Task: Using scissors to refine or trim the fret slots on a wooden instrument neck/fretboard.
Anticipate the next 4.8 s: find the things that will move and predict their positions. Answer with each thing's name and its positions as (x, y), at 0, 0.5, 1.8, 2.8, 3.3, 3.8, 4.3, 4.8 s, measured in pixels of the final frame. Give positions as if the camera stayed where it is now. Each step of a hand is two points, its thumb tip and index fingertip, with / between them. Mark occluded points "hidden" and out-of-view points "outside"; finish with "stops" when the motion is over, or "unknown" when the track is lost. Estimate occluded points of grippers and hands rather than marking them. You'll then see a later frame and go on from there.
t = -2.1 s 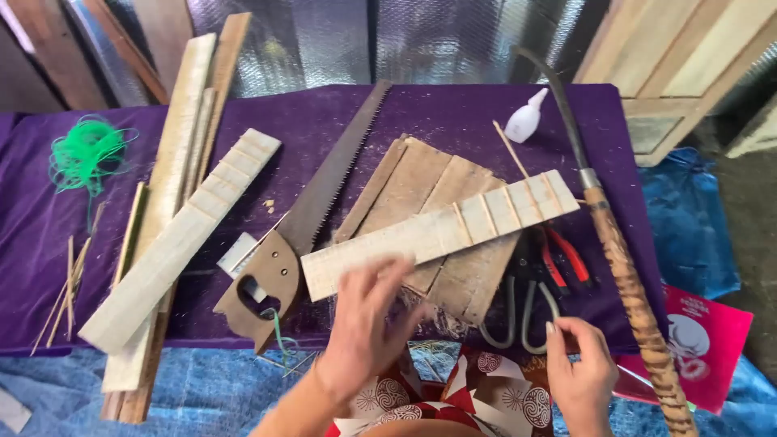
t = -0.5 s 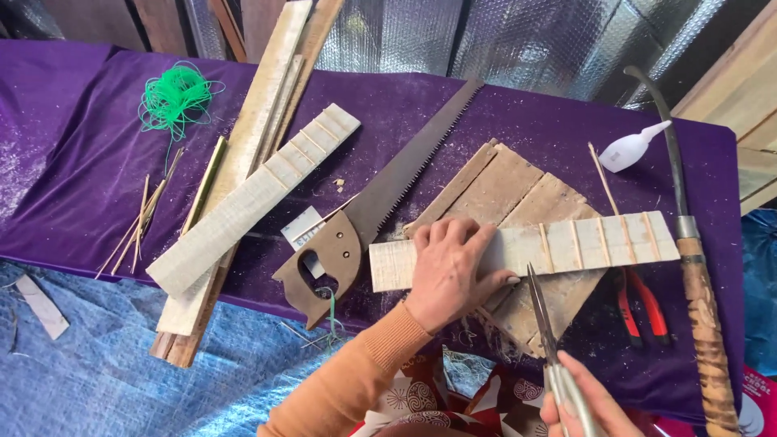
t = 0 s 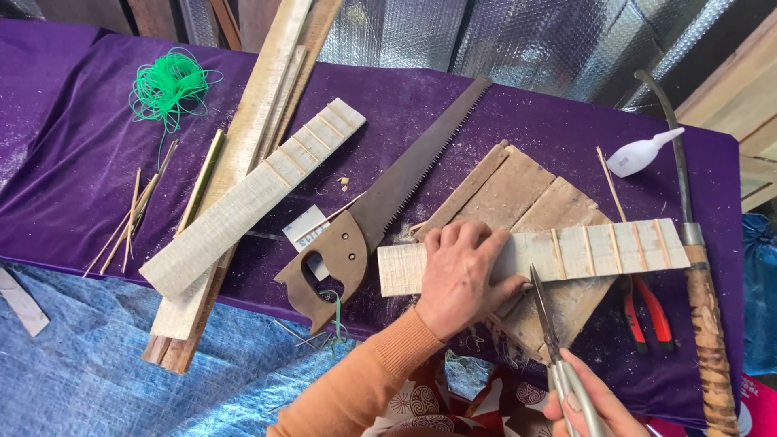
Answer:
metal scissors with silver loop handles: hidden hidden (564, 329) (558, 324) (553, 322) (568, 379) (560, 368) (561, 362)

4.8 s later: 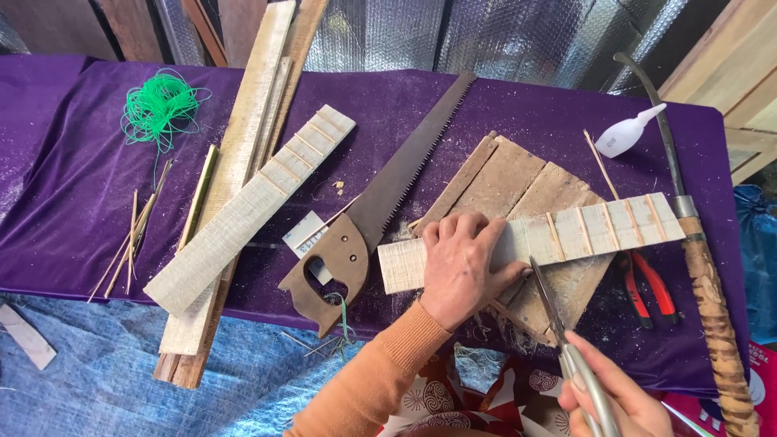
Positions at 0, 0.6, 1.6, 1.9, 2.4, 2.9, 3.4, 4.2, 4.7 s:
metal scissors with silver loop handles: (565, 346) (563, 341) (554, 316) (556, 316) (555, 304) (566, 325) (570, 358) (563, 335) (562, 329)
right hand: (574, 391)/(572, 335) (572, 390)/(571, 331) (561, 356)/(560, 305) (562, 354)/(558, 302) (563, 344)/(558, 292) (571, 370)/(573, 315) (581, 408)/(579, 349) (574, 381)/(570, 327) (570, 373)/(570, 320)

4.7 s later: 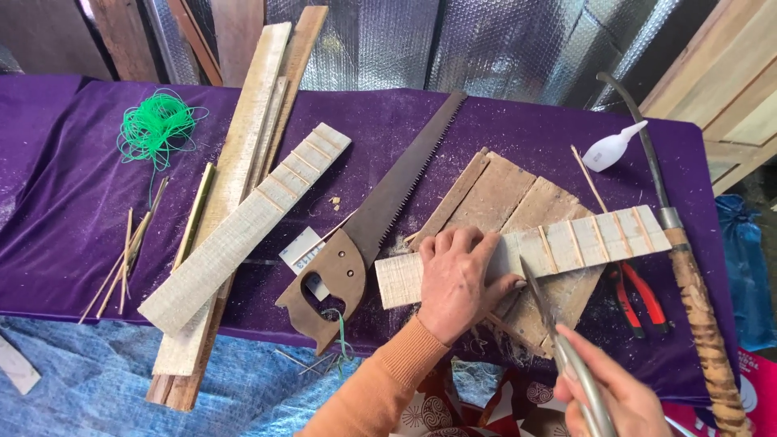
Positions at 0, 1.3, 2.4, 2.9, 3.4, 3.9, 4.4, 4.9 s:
metal scissors with silver loop handles: (556, 339) (546, 308) (560, 365) (563, 366) (558, 356) (558, 350) (560, 352) (549, 328)
right hand: (565, 383)/(564, 330) (555, 343)/(547, 296) (572, 415)/(569, 355) (571, 415)/(572, 355) (566, 406)/(567, 348) (566, 395)/(564, 338) (568, 396)/(565, 336) (556, 372)/(552, 317)

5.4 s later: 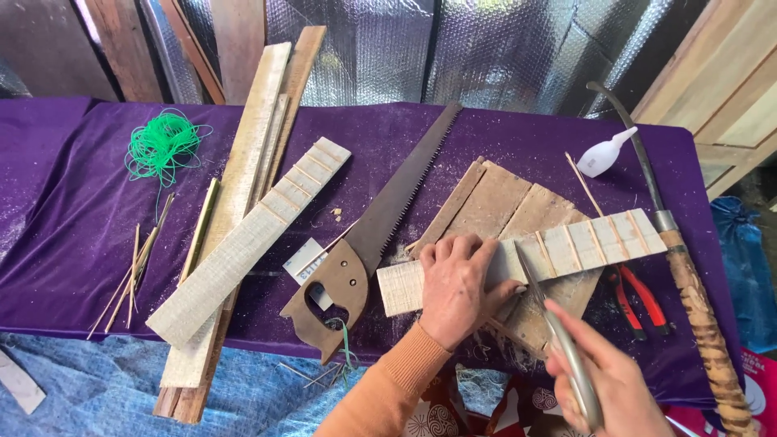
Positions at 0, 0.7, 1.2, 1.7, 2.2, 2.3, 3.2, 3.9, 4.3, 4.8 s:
metal scissors with silver loop handles: (550, 318) (584, 357) (589, 401) (633, 417) (611, 350) (593, 341) (576, 333) (572, 323) (571, 313) (570, 315)
left hand: (518, 287)/(495, 248) (549, 321)/(537, 287) (587, 375)/(603, 383) (600, 389)/(617, 389) (524, 293)/(498, 251) (517, 289)/(489, 236) (525, 281)/(497, 240) stops
right hand: (558, 358)/(551, 306) (607, 408)/(601, 346) (601, 400)/(556, 400) (635, 393)/(647, 385) (583, 329)/(588, 316) (564, 323)/(569, 312) (543, 315)/(551, 304) (542, 303)/(547, 294) (543, 289)/(554, 305) (541, 293)/(547, 296)

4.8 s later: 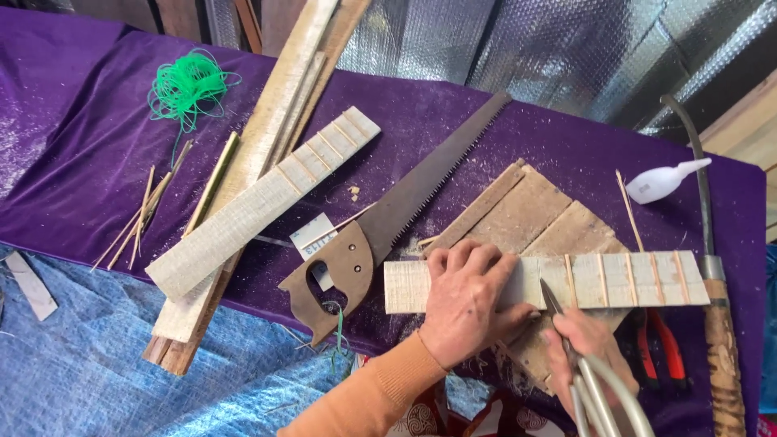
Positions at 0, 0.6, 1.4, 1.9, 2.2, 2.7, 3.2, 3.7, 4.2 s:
metal scissors with silver loop handles: (575, 357) (578, 342) (573, 338) (575, 334) (577, 360) outside (583, 403) (578, 397) (574, 401)
right hand: (549, 325)/(555, 330) (546, 317)/(552, 308) (544, 311)/(553, 321) (551, 318)/(558, 302) (553, 338)/(562, 327) (567, 409)/(580, 390) (555, 374)/(566, 361) (550, 370)/(562, 358) (549, 371)/(557, 365)

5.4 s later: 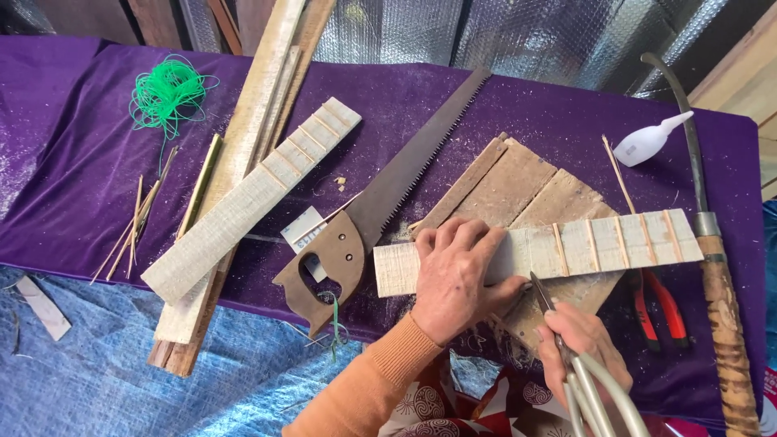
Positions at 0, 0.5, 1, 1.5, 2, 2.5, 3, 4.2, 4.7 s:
metal scissors with silver loop handles: (568, 354) (565, 352) (567, 355) (561, 338) (562, 341) (556, 328) (558, 320) (557, 314) (552, 316)
right hand: (540, 325)/(550, 320) (536, 322)/(547, 316) (537, 323)/(548, 315) (529, 309)/(539, 300) (530, 311)/(542, 301) (525, 303)/(537, 293) (526, 292)/(534, 284) (524, 292)/(531, 281) (519, 290)/(530, 281)

